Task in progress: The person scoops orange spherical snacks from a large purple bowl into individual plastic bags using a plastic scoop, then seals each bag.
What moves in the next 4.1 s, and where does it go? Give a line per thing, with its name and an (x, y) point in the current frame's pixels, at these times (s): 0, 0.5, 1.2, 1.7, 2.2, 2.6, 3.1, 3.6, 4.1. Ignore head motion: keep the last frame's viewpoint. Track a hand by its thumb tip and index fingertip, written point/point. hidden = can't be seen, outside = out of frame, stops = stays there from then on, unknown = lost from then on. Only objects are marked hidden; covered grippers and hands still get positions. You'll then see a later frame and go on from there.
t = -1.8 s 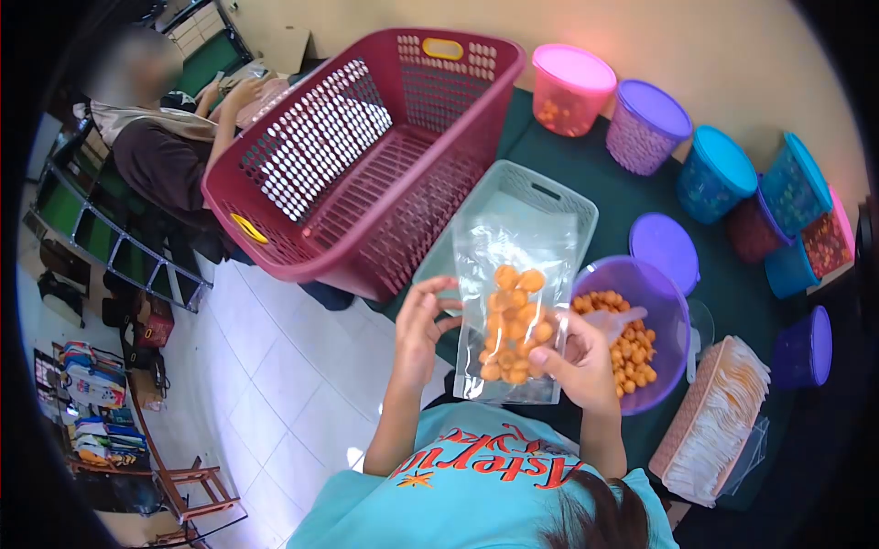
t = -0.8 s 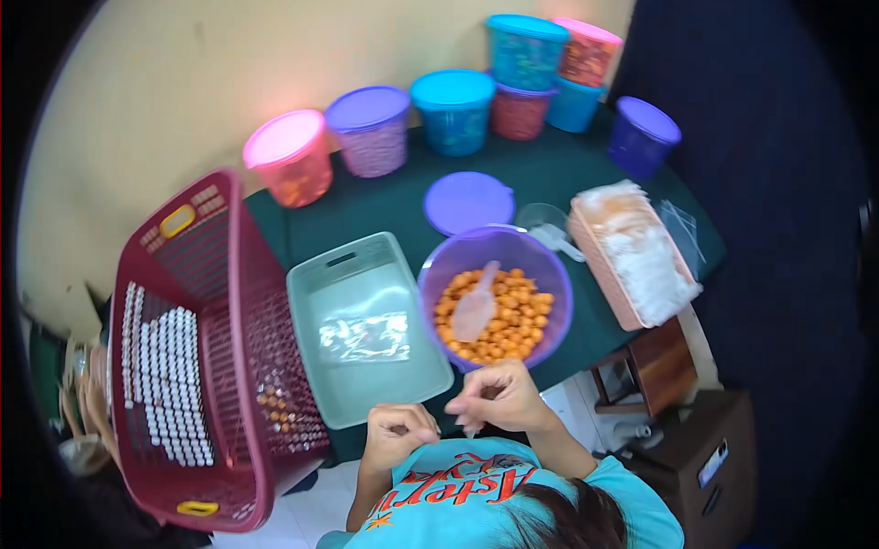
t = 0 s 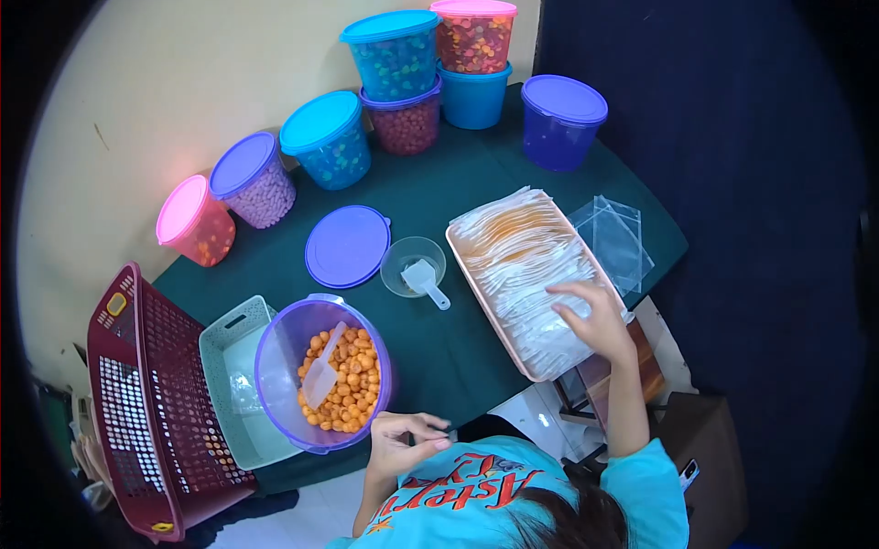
clear zip bag of orange snacks: hidden hidden (417, 322) (277, 439) (225, 466) (224, 464) (244, 461) (269, 451) (259, 456)
left hand: (446, 441)/(439, 434) (424, 402)/(413, 416) (303, 405)/(335, 368) (221, 419)/(275, 379) (196, 429)/(203, 421) (197, 426)/(210, 420) (251, 500)/(281, 432) (258, 500)/(305, 439) (213, 425)/(259, 391)
right hand: (559, 307)/(554, 288) (525, 267)/(508, 258) (460, 297)/(455, 285) (304, 432)/(309, 408) (231, 438)/(205, 416) (229, 436)/(210, 428) (235, 429)/(233, 423) (248, 406)/(251, 396) (240, 418)/(239, 408)

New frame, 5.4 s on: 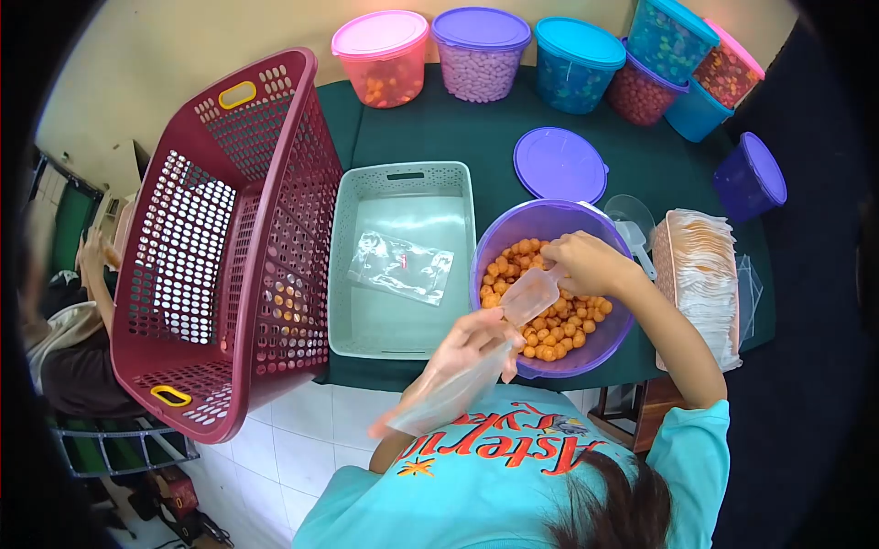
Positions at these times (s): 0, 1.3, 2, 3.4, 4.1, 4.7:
clear zip bag of orange snacks: (453, 388) (478, 376) (458, 343) (520, 310) (419, 322) (444, 368)
translucent plastic scoop: (533, 294) (544, 296) (552, 290) (593, 246) (569, 261) (517, 291)
left hand: (448, 365)/(498, 305) (500, 415)/(479, 330) (485, 377)/(459, 300) (554, 348)/(522, 252) (341, 297)/(426, 253) (370, 342)/(447, 298)
right hand: (567, 279)/(556, 269) (578, 295)/(565, 283) (590, 295)/(579, 275) (666, 235)/(645, 207) (598, 266)/(589, 257) (558, 291)/(548, 276)

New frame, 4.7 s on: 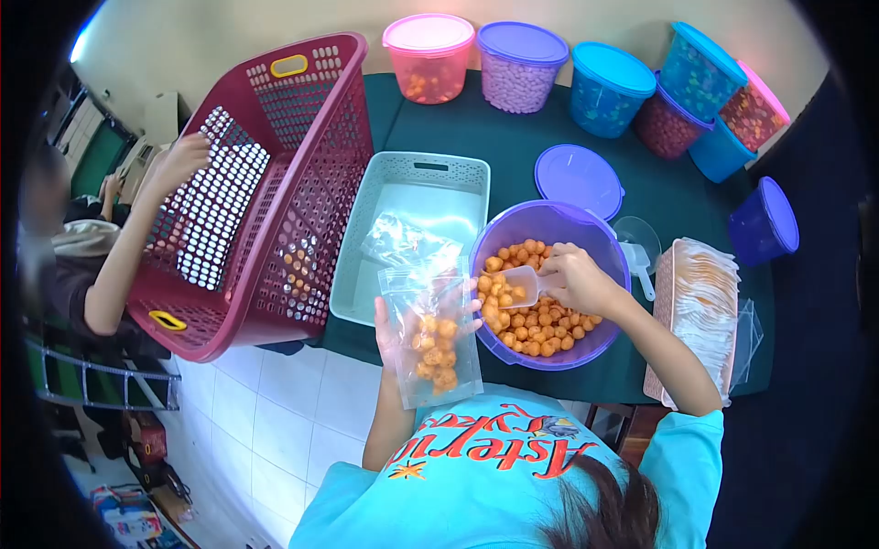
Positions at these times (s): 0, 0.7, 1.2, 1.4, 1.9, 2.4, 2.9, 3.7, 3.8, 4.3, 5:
clear zip bag of orange snacks: (431, 336) (489, 338) (508, 327) (509, 321) (468, 302) (496, 325) (485, 357) (439, 387) (442, 399) (422, 466) (322, 438)
translucent plastic scoop: (516, 287) (597, 223) (615, 250) (609, 247) (588, 266) (564, 280) (542, 292) stops
left hand: (368, 296)/(447, 272) (454, 268)/(537, 294) (510, 244)/(572, 282) (510, 240)/(572, 277) (415, 242)/(509, 246) (432, 273)/(492, 257) (458, 303)/(474, 299) (431, 369)/(438, 358) (434, 375)/(444, 364) (415, 457)/(417, 451) (283, 427)/(306, 422)
right hand: (553, 289)/(546, 273) (648, 239)/(637, 207) (659, 248)/(641, 218) (650, 242)/(631, 214) (628, 263)/(614, 241) (570, 288)/(554, 265) (525, 327)/(501, 307) (452, 376)/(453, 369) (450, 386)/(457, 375) (429, 460)/(429, 455) (340, 421)/(332, 410)

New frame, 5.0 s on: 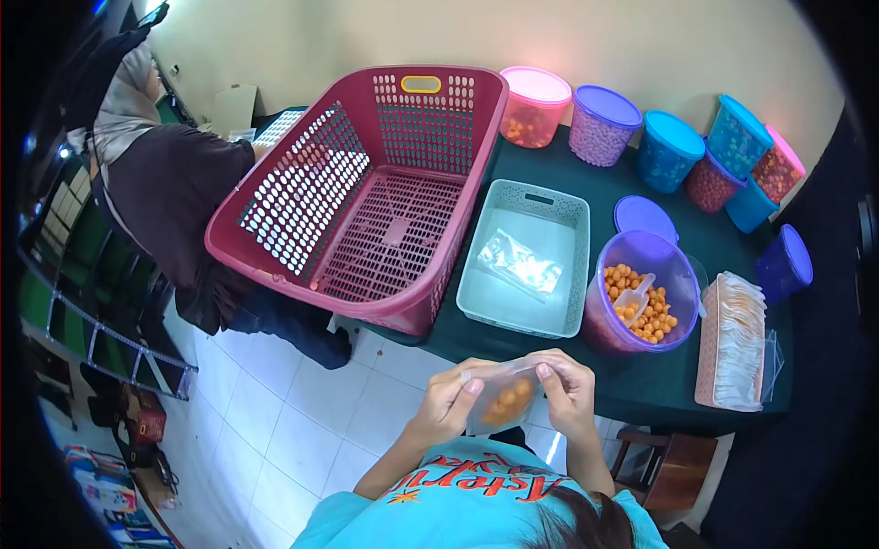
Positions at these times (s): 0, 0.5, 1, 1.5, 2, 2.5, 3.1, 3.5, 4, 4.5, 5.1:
clear zip bag of orange snacks: (505, 394) (485, 397) (549, 400) (355, 249) stops
clear zip bag of orange snacks: hidden hidden hidden hidden hidden hidden (751, 344) (751, 292) (687, 299) (660, 299) (605, 301)
left hand: (483, 378)/(501, 375) (447, 353)/(454, 346) (400, 348)/(458, 311) (484, 344)/(503, 340) (633, 349)/(650, 337) (694, 289)/(686, 280) (690, 280)/(681, 274) (705, 273)/(713, 271) (678, 264)/(697, 261) (647, 275)/(672, 273) (610, 277)/(624, 279)
right hand: (538, 369)/(525, 362) (469, 355)/(473, 350) (544, 335)/(527, 328) (501, 277)/(514, 235) (695, 351)/(688, 342) (745, 335)/(742, 325) (762, 322)/(761, 315) (765, 306)/(762, 298) (696, 322)/(696, 308) (663, 284)/(670, 260) (644, 307)/(645, 301)

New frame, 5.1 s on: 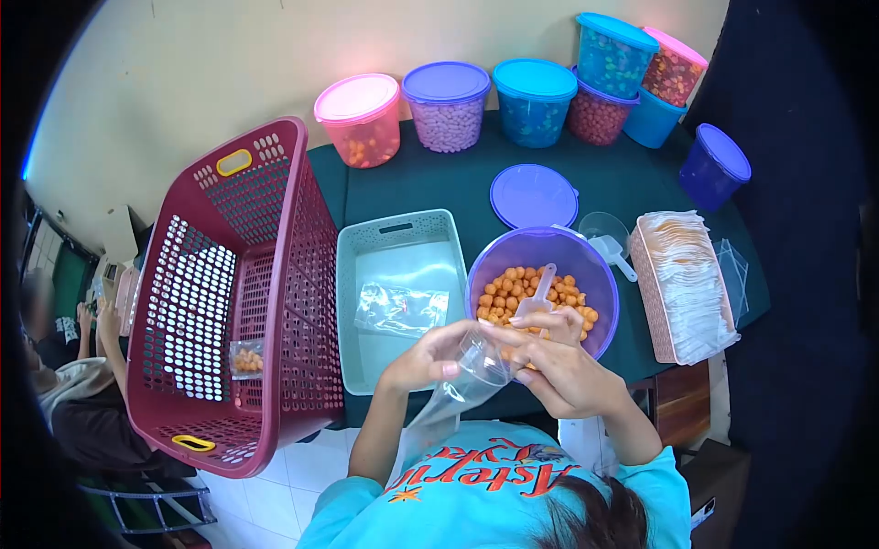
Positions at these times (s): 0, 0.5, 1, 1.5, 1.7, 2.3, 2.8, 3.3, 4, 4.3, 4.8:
clear zip bag of orange snacks: (460, 388) (454, 355) (459, 327) (464, 311) (479, 311) (474, 339) (446, 335) (451, 341) (450, 317) (458, 322) (476, 305)
translucent plastic scoop: (536, 302) (532, 315) (534, 330) (540, 282) (520, 296) (487, 312) (542, 254) (518, 276) (527, 336) (544, 294) (515, 291)
left hand: (449, 368)/(492, 329) (453, 396)/(440, 304) (466, 376)/(451, 282) (486, 351)/(437, 257) (505, 349)/(450, 255) (451, 379)/(491, 322) (443, 344)/(457, 302) (448, 338)/(462, 309) (422, 324)/(450, 298) (472, 352)/(451, 298) (514, 338)/(479, 282)
right hand: (517, 375)/(515, 370) (562, 298)/(549, 287) (553, 295)/(548, 295) (583, 247)/(572, 236) (570, 260)/(559, 247) (542, 306)/(528, 293) (569, 255)/(565, 248) (545, 269)/(535, 264) (559, 310)/(550, 299) (583, 275)/(574, 259) (568, 278)/(556, 259)

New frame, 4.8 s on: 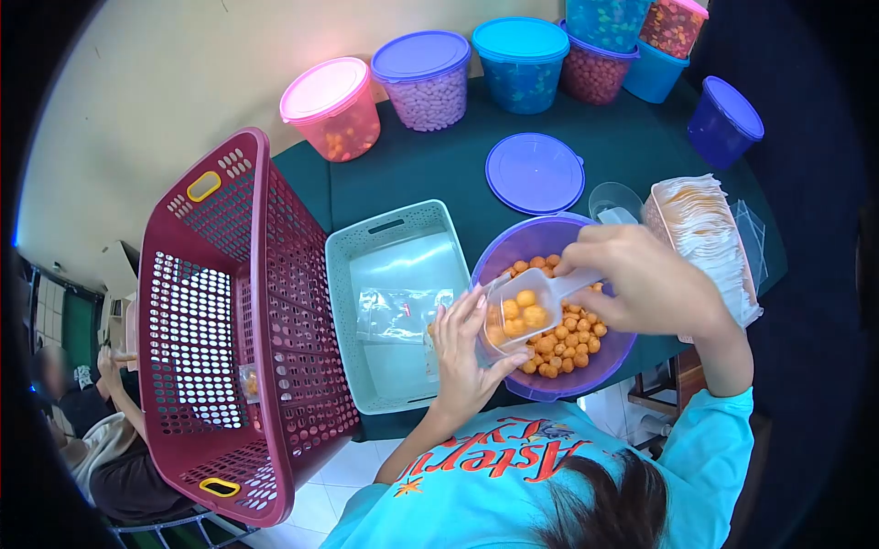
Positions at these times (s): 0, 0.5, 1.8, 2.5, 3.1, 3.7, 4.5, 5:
clear zip bag of orange snacks: (481, 327) (493, 331) (417, 367) (420, 372) (433, 370) (468, 337) (395, 359) (430, 388)
translucent plastic scoop: (525, 306) (513, 316) (525, 294) (550, 323) (550, 344) (556, 287) (573, 324) (531, 366)
left hand: (528, 358)/(482, 301) (520, 368)/(486, 279) (327, 353)/(398, 308) (332, 351)/(409, 313) (360, 346)/(438, 311) (502, 381)/(447, 290) (371, 401)/(363, 289) (482, 463)/(379, 343)
right hand: (588, 300)/(573, 276) (573, 309)/(553, 279) (557, 284)/(543, 280) (580, 306)/(573, 300) (579, 323)/(569, 309) (606, 271)/(598, 248) (610, 319)/(603, 299) (465, 393)/(440, 313)

